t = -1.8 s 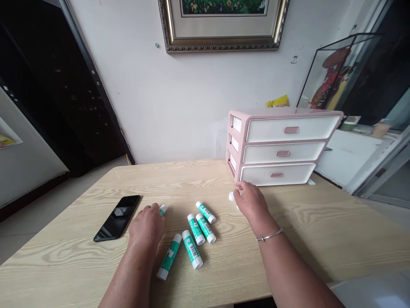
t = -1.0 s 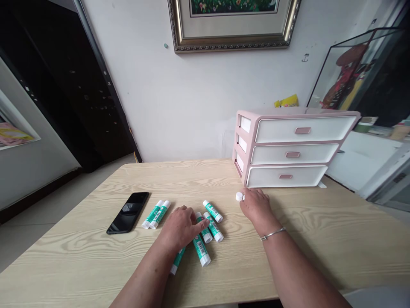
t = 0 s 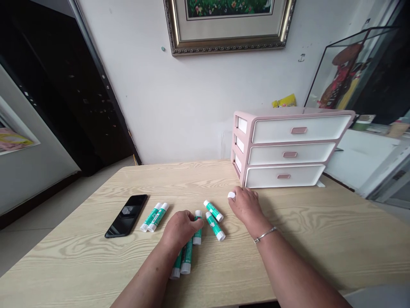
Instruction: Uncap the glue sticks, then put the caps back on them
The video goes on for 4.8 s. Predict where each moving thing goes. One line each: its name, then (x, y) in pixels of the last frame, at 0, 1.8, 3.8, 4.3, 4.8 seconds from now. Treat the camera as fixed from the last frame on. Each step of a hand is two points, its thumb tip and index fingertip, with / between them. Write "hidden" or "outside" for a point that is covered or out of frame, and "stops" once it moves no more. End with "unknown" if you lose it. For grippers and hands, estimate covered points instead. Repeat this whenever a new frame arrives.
green and white glue stick: (198, 228) hidden (167, 217) stops
green and white glue stick: (213, 211) (213, 211) (202, 201) (183, 206) (185, 209)
right hand: (231, 196)/(232, 195) (210, 206)/(208, 202) (208, 201)/(207, 197) (226, 200)/(224, 194) (246, 201)/(239, 196)

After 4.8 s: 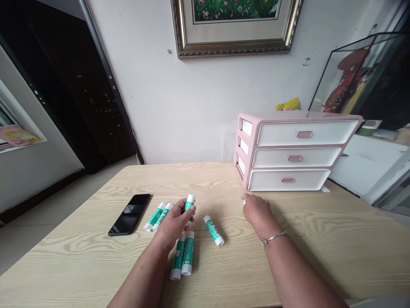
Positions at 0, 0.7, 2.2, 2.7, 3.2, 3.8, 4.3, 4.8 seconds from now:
green and white glue stick: (188, 210) (202, 213) (175, 215) (182, 211) (176, 214) stops
white glue stick cap: (244, 202) (212, 203) (177, 207) (188, 206) (178, 208) stops
white glue stick cap: (251, 210) (251, 210) (251, 210) (251, 210) (251, 210) (251, 210) (251, 210) (248, 219)
left hand: (197, 206)/(196, 205) (207, 218)/(209, 209) (177, 201)/(180, 217) (191, 206)/(182, 220) (176, 216)/(172, 216) (203, 218)/(199, 218) (214, 233)/(217, 221) (211, 232)/(208, 222)
right hand: (249, 203)/(241, 198) (213, 204)/(210, 197) (219, 200)/(216, 199) (235, 190)/(232, 188) (247, 194)/(246, 191) (246, 209)/(246, 204) (230, 213)/(227, 207) (230, 219)/(230, 217)

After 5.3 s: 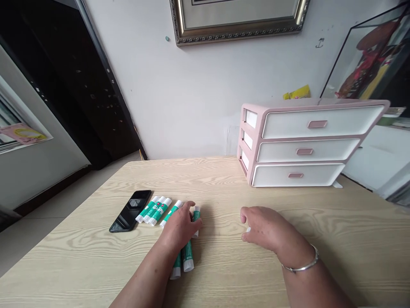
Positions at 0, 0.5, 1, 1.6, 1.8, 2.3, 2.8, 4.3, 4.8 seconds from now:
green and white glue stick: (196, 221) (193, 218) (198, 211) (202, 211) (201, 212) (200, 215) (184, 215) hidden (172, 214)
green and white glue stick: (188, 253) (188, 253) (188, 253) (188, 253) (188, 253) (188, 253) (188, 253) (212, 223) (200, 218)
white glue stick cap: (248, 229) (231, 215) (217, 201) (213, 204) (210, 206) (204, 209) (186, 205) hidden hidden
left hand: (198, 219)/(195, 204) (194, 216)/(190, 201) (201, 213)/(205, 205) (202, 215)/(207, 207) (204, 214)/(208, 213) (211, 218)/(213, 213) (188, 199)/(186, 225) (192, 209)/(192, 214) (210, 219)/(213, 212)
right hand: (251, 232)/(244, 224) (232, 215)/(223, 210) (218, 203)/(214, 193) (215, 205)/(210, 196) (212, 207)/(208, 198) (209, 212)/(202, 200) (216, 204)/(212, 196) (210, 214)/(207, 203) (211, 211)/(213, 205)

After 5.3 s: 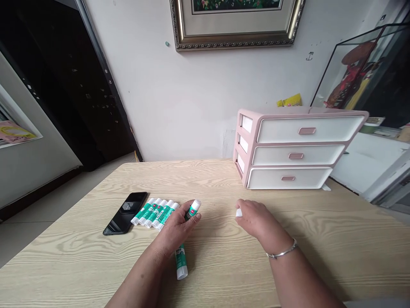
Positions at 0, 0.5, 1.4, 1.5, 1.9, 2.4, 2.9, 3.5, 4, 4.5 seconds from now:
green and white glue stick: (192, 212) (196, 218) (194, 217) (190, 216) (177, 218) (175, 218) (178, 215) stops
green and white glue stick: (181, 258) (181, 258) (181, 258) (181, 258) (181, 258) (181, 258) (181, 258) (181, 258) (181, 258) (182, 245)
white glue stick cap: (239, 212) (210, 205) (200, 213) (196, 211) (179, 206) (178, 207) (183, 209) stops
white glue stick cap: (258, 226) (258, 226) (258, 226) (258, 226) (258, 226) (258, 226) (258, 226) (258, 226) (242, 221) (227, 217)
left hand: (201, 214)/(199, 205) (204, 221)/(204, 219) (203, 216)/(199, 226) (197, 209)/(193, 224) (181, 202)/(182, 223) (179, 201)/(179, 222) (185, 212)/(176, 221) (180, 213)/(171, 219) (192, 236)/(178, 238) (189, 233)/(186, 229)
right hand: (242, 215)/(238, 211) (212, 209)/(208, 200) (204, 221)/(197, 203) (206, 219)/(200, 199) (215, 208)/(210, 200) (217, 205)/(211, 203) (224, 200)/(219, 197) (247, 207)/(254, 210) (247, 229)/(243, 217) (231, 219)/(222, 214)

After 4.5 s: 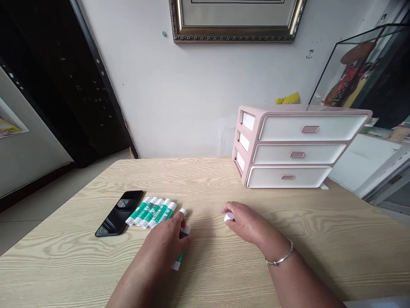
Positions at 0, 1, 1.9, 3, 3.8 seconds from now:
green and white glue stick: (181, 249) (195, 229) (196, 220) (186, 227) (179, 229)
white glue stick cap: (229, 218) (213, 211) (207, 210) hidden (180, 214)
left hand: (188, 234)/(184, 229) (197, 209)/(193, 199) (199, 227)/(205, 216) (197, 211)/(190, 237) (181, 208)/(181, 235)
right hand: (231, 219)/(222, 214) (211, 211)/(208, 203) (208, 211)/(204, 203) (203, 225)/(203, 197) (209, 211)/(204, 202)

